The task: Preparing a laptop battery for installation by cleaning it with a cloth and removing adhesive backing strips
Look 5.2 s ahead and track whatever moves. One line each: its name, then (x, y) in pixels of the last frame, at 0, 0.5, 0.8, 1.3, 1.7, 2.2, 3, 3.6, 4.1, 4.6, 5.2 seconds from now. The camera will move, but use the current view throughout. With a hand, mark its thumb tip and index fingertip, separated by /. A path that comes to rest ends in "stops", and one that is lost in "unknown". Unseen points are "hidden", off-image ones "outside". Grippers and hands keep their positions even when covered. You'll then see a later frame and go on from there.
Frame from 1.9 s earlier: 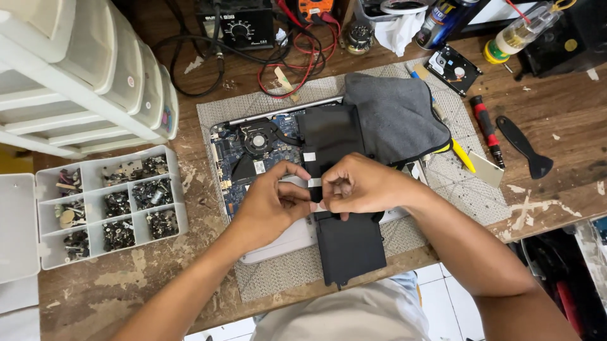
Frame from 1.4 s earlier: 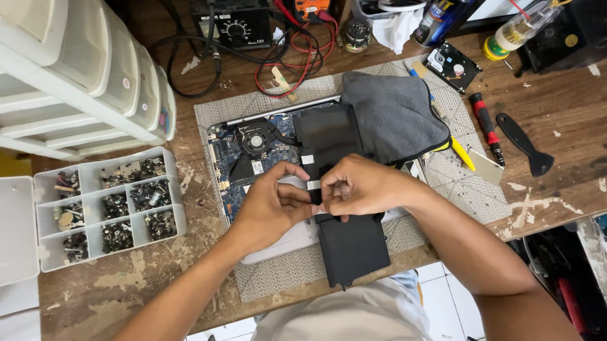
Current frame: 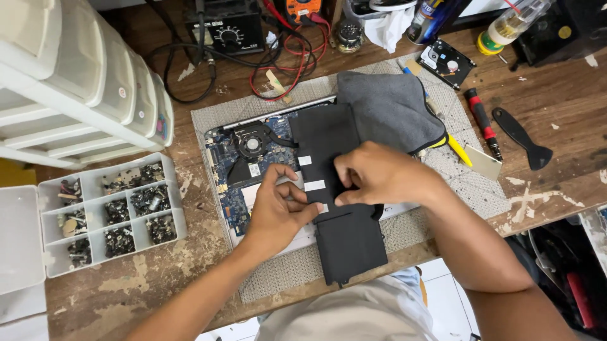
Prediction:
black laptop battery: (340, 196) (321, 181) (317, 175) (315, 188) (314, 186) (313, 215) (294, 217) (293, 221) (302, 221) stops
gray and yellow cloth: (389, 114) (381, 138) (382, 145) (396, 121) (365, 137) (386, 128) (381, 132) (376, 137) (377, 114) (361, 147) (391, 132)
left hand: (318, 207)/(298, 180) (302, 180)/(302, 157) (291, 175)/(296, 153) (309, 182)/(308, 157) (308, 182)/(310, 169) (299, 219)/(310, 175) (287, 215)/(297, 148) (289, 219)/(301, 153) (282, 211)/(292, 154) (300, 211)/(286, 156) (301, 210)/(294, 153)
right hand: (338, 201)/(348, 188) (357, 111)/(370, 86) (359, 121)/(360, 77) (401, 107)/(396, 87) (338, 155)/(329, 135) (328, 148)/(315, 135) (324, 150)/(312, 148) (314, 154)/(306, 152) (353, 117)/(342, 110) (290, 174)/(287, 173) (315, 138)/(310, 133)

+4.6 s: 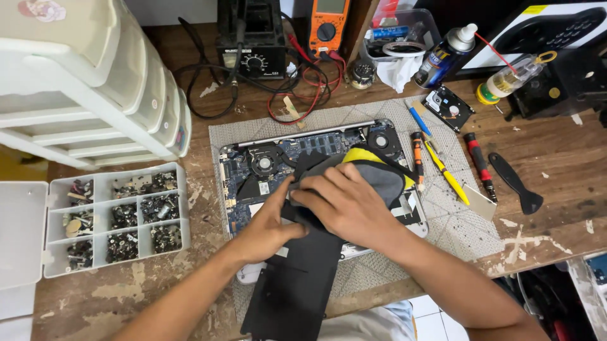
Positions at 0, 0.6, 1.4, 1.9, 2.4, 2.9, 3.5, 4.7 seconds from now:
black laptop battery: (302, 248) (304, 244) (302, 216) (315, 189) (316, 182) (284, 142) (326, 197) (325, 210)
gray and yellow cloth: (372, 177) (400, 166) (350, 179) (365, 167) (379, 168) (402, 209) (407, 172) (382, 192)
opened laptop with exposed motherboard: (319, 197) (319, 197) (319, 197) (319, 197) (319, 197) (327, 195) (307, 147) (315, 143)
left hand: (303, 232)/(294, 177) (305, 231)/(303, 176) (297, 199)/(288, 165) (307, 239)/(304, 170) (312, 234)/(292, 168) (277, 179)/(259, 137) (316, 223)/(316, 177) (321, 237)/(311, 178)
right hand: (304, 195)/(300, 195) (329, 165)/(325, 159) (337, 195)/(317, 189) (337, 162)/(329, 147) (322, 160)/(315, 155) (338, 260)/(342, 241) (338, 201)/(342, 192) (359, 150)/(351, 137)

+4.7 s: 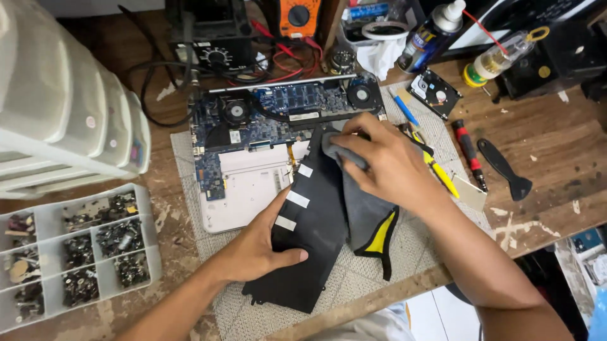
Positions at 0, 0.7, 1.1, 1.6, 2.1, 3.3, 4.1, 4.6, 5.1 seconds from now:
black laptop battery: (309, 223) (297, 243) (298, 247) (296, 246) (297, 242) (309, 212) (310, 213) (316, 211) (317, 208)
gray and yellow cloth: (370, 204) (368, 217) (368, 215) (369, 222) (352, 231) (355, 235) (352, 236) (358, 239) (351, 240)
left hand: (307, 254)/(292, 187) (287, 262)/(296, 182) (285, 269)/(298, 188) (283, 269)/(291, 193) (289, 263)/(291, 180) (294, 227)/(283, 183) (299, 222)/(291, 191) (300, 238)/(283, 175) (299, 233)/(285, 173)
right hand: (342, 159)/(332, 143) (325, 188)/(314, 176) (324, 182)/(311, 175) (320, 189)/(305, 186) (302, 194)/(294, 184) (308, 188)/(303, 185) (296, 196)/(293, 190) (296, 219)/(289, 219) (296, 219)/(287, 208)

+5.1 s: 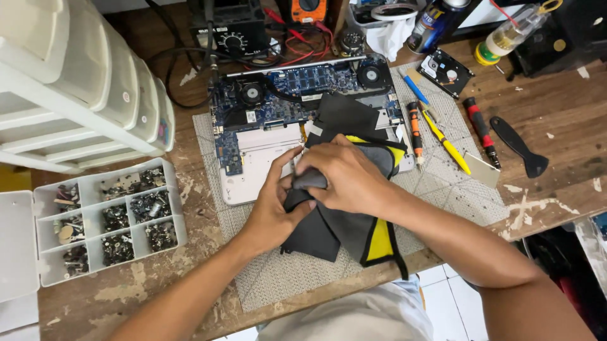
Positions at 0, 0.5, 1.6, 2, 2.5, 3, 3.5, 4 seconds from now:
black laptop battery: (330, 180) (331, 182) (307, 146) (307, 142) (277, 131) (273, 130) (275, 129) (282, 133)
gray and yellow cloth: (362, 208) (365, 214) (378, 208) (372, 204) (354, 212) (343, 217) (371, 234) (391, 212)
left hand: (313, 204)/(299, 147) (313, 205)/(296, 144) (301, 184)/(294, 156) (306, 185)/(293, 148) (301, 174)/(290, 158) (301, 176)/(290, 162) (298, 176)/(289, 162) (295, 175)/(283, 158)
right hand: (310, 189)/(301, 179) (312, 192)/(305, 184) (337, 168)/(334, 153) (327, 162)/(327, 150) (314, 163)/(317, 157) (310, 169)/(315, 165) (327, 213)/(325, 208) (349, 189)/(340, 182)

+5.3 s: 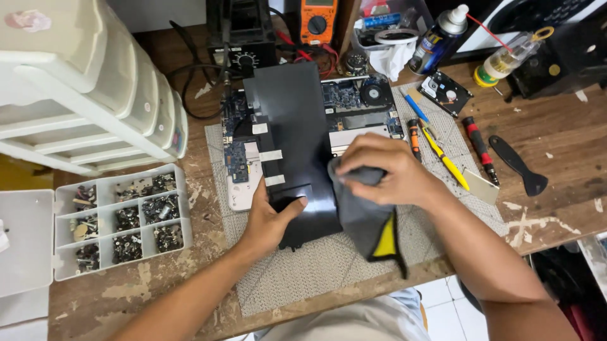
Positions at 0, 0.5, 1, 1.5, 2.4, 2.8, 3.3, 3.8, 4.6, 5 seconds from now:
black laptop battery: (296, 154) (294, 156) (307, 158) (313, 178) (321, 209) (298, 234) (294, 237) (294, 238) (297, 235) (304, 233)
gray and yellow cloth: (368, 210) (376, 219) (371, 211) (350, 210) (394, 185) (383, 206) (382, 199) (376, 196) (381, 194) (385, 178)
left hand: (303, 198)/(291, 175) (309, 202)/(290, 168) (312, 207)/(305, 178) (311, 228)/(313, 190) (298, 243)/(309, 173) (292, 231)/(302, 175) (276, 222)/(308, 163) (281, 226)/(306, 165) (283, 231)/(307, 164) (285, 224)/(307, 167)
right hand: (340, 184)/(333, 179) (332, 201)/(326, 199) (324, 188)/(320, 183) (320, 168)/(318, 160) (375, 140)/(371, 131) (341, 176)/(334, 170) (349, 159)/(337, 159) (341, 160)/(329, 162) (345, 158)/(335, 154) (363, 134)/(355, 129)

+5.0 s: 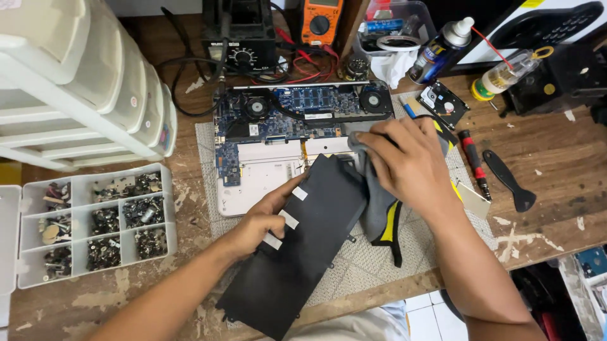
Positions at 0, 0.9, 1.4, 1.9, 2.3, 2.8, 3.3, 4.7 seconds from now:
black laptop battery: (298, 244) (304, 238) (305, 239) (311, 242) (314, 244) (318, 244) (324, 244) (323, 243)
gray and yellow cloth: (387, 194) (356, 206) (366, 218) stops
left hand: (279, 234)/(304, 175) (294, 211)/(301, 172) (293, 211)/(299, 176) (283, 188)/(301, 179) (280, 189)/(292, 196) (288, 193)/(294, 202) (294, 199)/(295, 205) (290, 203)/(297, 226)
right hand: (367, 147)/(359, 141) (289, 194)/(289, 186) (315, 182)/(314, 177) (330, 173)/(321, 171) (327, 175)/(320, 171) (327, 174)/(320, 169) (314, 191)/(310, 185) (313, 185)/(314, 179)

